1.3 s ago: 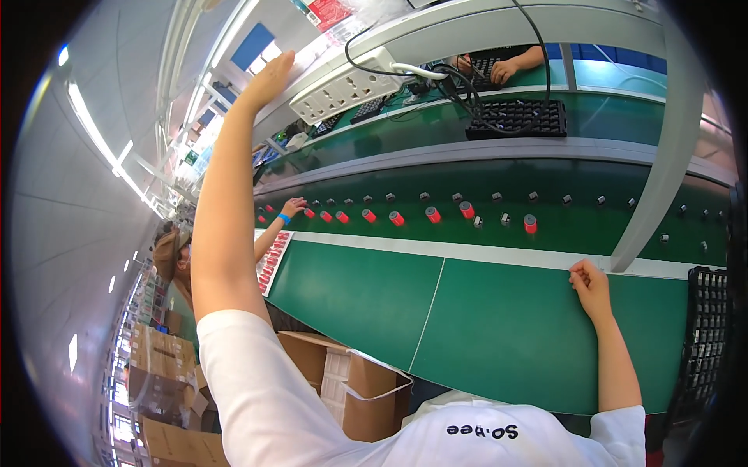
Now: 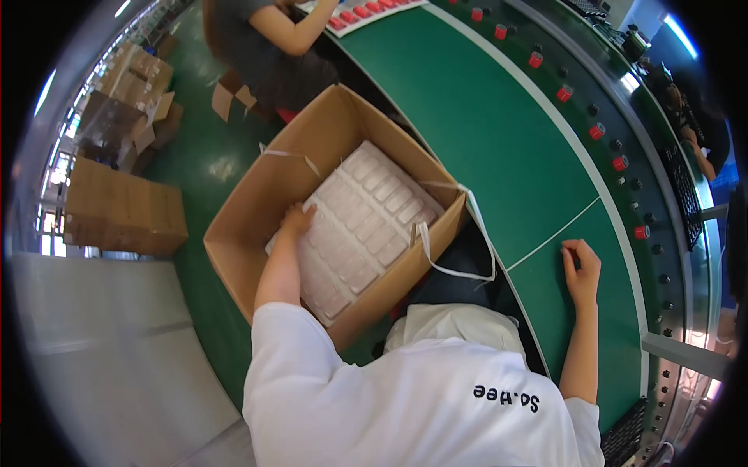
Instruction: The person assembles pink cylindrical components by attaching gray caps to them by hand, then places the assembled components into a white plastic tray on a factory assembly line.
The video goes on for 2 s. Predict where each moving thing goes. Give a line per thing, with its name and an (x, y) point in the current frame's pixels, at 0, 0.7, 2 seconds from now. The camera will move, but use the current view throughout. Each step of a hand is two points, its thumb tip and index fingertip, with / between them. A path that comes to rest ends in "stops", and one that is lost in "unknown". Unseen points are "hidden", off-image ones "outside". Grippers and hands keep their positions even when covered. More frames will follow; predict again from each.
white plastic tray: (356, 229) (339, 219) (323, 217)
left hand: (314, 206)/(299, 203) (313, 213)/(292, 199) (280, 219)/(273, 202)

